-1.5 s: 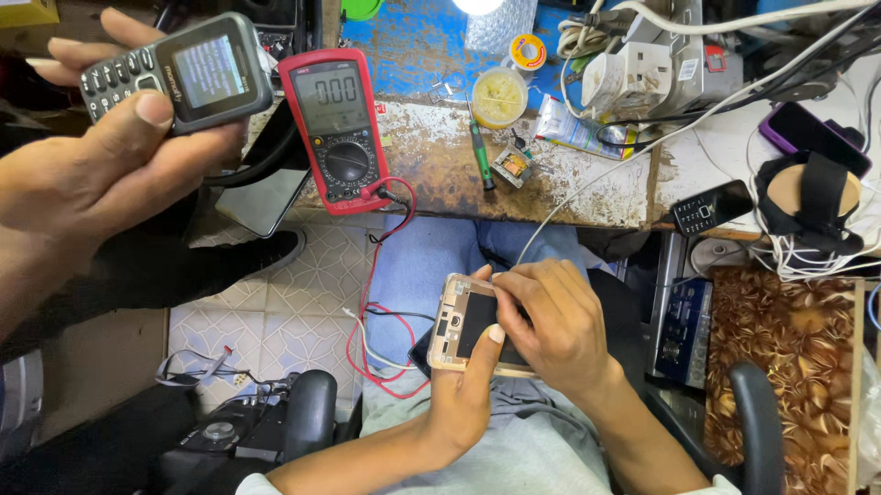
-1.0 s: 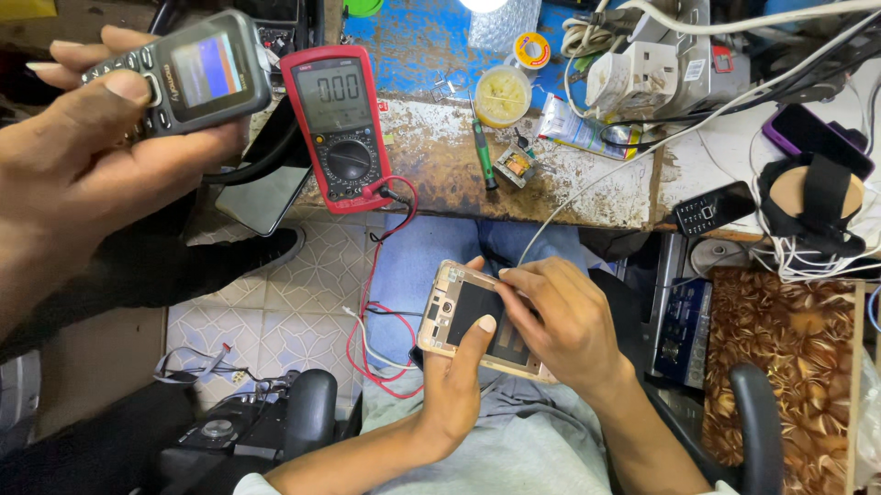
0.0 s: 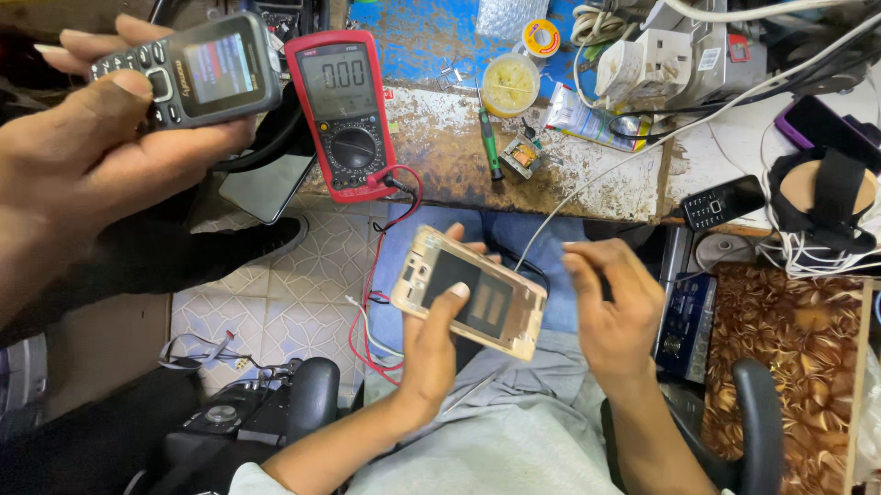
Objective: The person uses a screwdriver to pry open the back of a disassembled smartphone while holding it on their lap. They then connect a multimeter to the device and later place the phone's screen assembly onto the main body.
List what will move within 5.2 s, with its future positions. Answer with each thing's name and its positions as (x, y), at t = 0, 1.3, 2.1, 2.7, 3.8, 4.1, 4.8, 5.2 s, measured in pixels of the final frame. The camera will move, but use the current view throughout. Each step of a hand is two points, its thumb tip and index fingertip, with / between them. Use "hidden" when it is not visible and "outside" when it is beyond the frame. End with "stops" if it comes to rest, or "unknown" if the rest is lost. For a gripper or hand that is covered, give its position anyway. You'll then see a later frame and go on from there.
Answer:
gold phone back cover: (469, 293) (373, 300) (411, 325) (426, 344) (414, 342) (413, 342) (410, 341) (404, 331)
black smartphone body with screen and battery: hidden (485, 328) (496, 341) (471, 277) (574, 285) (495, 305) (441, 326) (426, 328)
left hand: (463, 287)/(455, 231) (333, 271)/(380, 237) (384, 301)/(418, 255) (425, 364)/(433, 285) (389, 362)/(410, 273) (388, 355)/(402, 273) (398, 348)/(443, 294) (397, 342)/(401, 275)
right hand: (565, 259)/(568, 249) (487, 373)/(470, 356) (533, 379)/(495, 332) (510, 324)/(478, 291) (544, 369)/(535, 315) (506, 355)/(505, 333) (463, 369)/(461, 340) (449, 400)/(442, 335)

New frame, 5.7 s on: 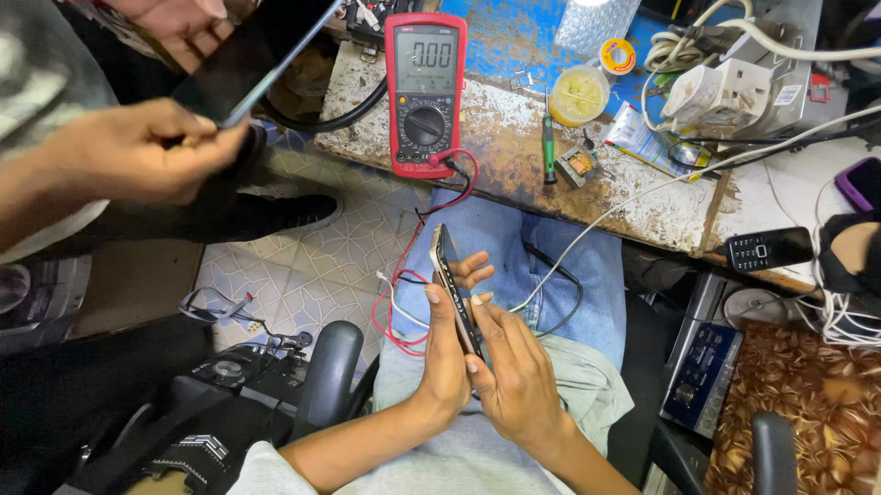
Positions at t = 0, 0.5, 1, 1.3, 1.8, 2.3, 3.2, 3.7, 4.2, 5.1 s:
gold phone back cover: (450, 298) (457, 295) (451, 297) (451, 295) (448, 291) (445, 291) (455, 313) (463, 311) stops
black smartphone body with screen and battery: (461, 294) (465, 291) (464, 289) (485, 289) (511, 283) (485, 303) (479, 286) (476, 290) stops
left hand: (428, 292)/(481, 261) (432, 279)/(462, 243) (422, 279)/(467, 234) (416, 274)/(486, 260) (411, 268)/(456, 236) (412, 272)/(449, 234) (425, 292)/(457, 246) (432, 295)/(457, 244) (436, 292)/(457, 243) (437, 286)/(459, 246)
right hand: (472, 363)/(474, 301) (471, 341)/(480, 295) (467, 355)/(480, 293) (494, 331)/(486, 295) (524, 331)/(523, 296) (508, 344)/(500, 302) (501, 330)/(499, 296) (496, 332)/(495, 298) (503, 356)/(487, 296) (474, 343)/(475, 294)

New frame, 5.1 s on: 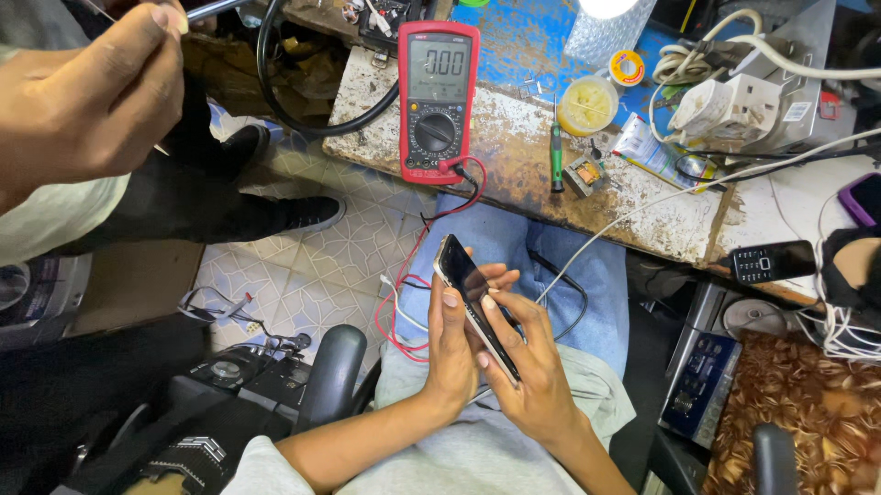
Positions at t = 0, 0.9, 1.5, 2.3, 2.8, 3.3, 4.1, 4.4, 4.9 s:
gold phone back cover: (474, 315) (476, 301) (485, 295) (490, 306) (450, 299) (485, 308) (513, 335) (513, 339) (535, 329)
black smartphone body with screen and battery: (482, 305) (479, 297) (488, 292) (494, 303) (457, 293) (488, 306) hidden hidden hidden
left hand: (448, 295)/(469, 255) (464, 282)/(461, 245) (474, 289)/(474, 261) (468, 280)/(482, 249) (407, 256)/(451, 219) (466, 284)/(470, 246) (471, 287)/(493, 301) (482, 283)/(493, 303) (521, 297)/(510, 323)
right hand: (483, 353)/(485, 303) (500, 341)/(495, 305) (502, 321)/(506, 312) (491, 336)/(507, 313) (669, 325)/(628, 314) (485, 335)/(498, 330) (547, 296)/(533, 303) (555, 291)/(539, 305) (596, 275)/(573, 296)

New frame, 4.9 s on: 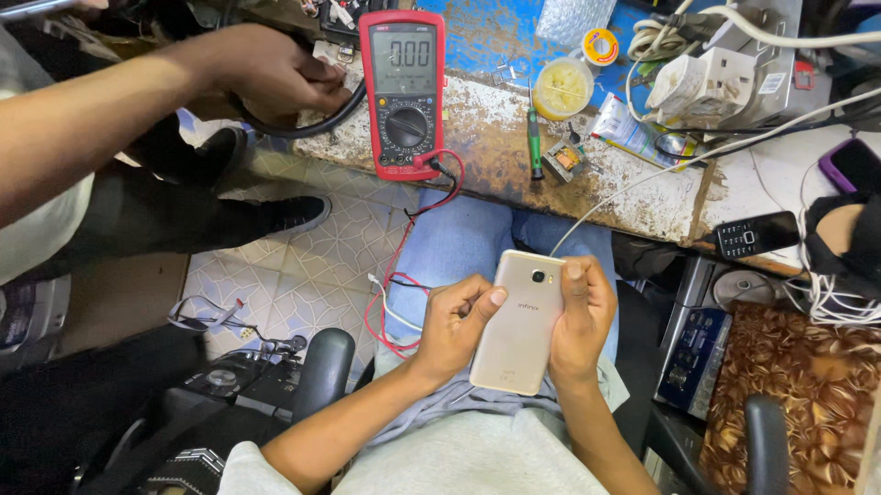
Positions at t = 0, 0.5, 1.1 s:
gold phone back cover: (518, 322) (549, 306) (563, 288)
left hand: (502, 291)/(493, 318) (527, 315)/(511, 324) (530, 325)/(512, 339)
right hand: (574, 263)/(554, 286) (621, 259)/(589, 274) (635, 238)/(608, 259)

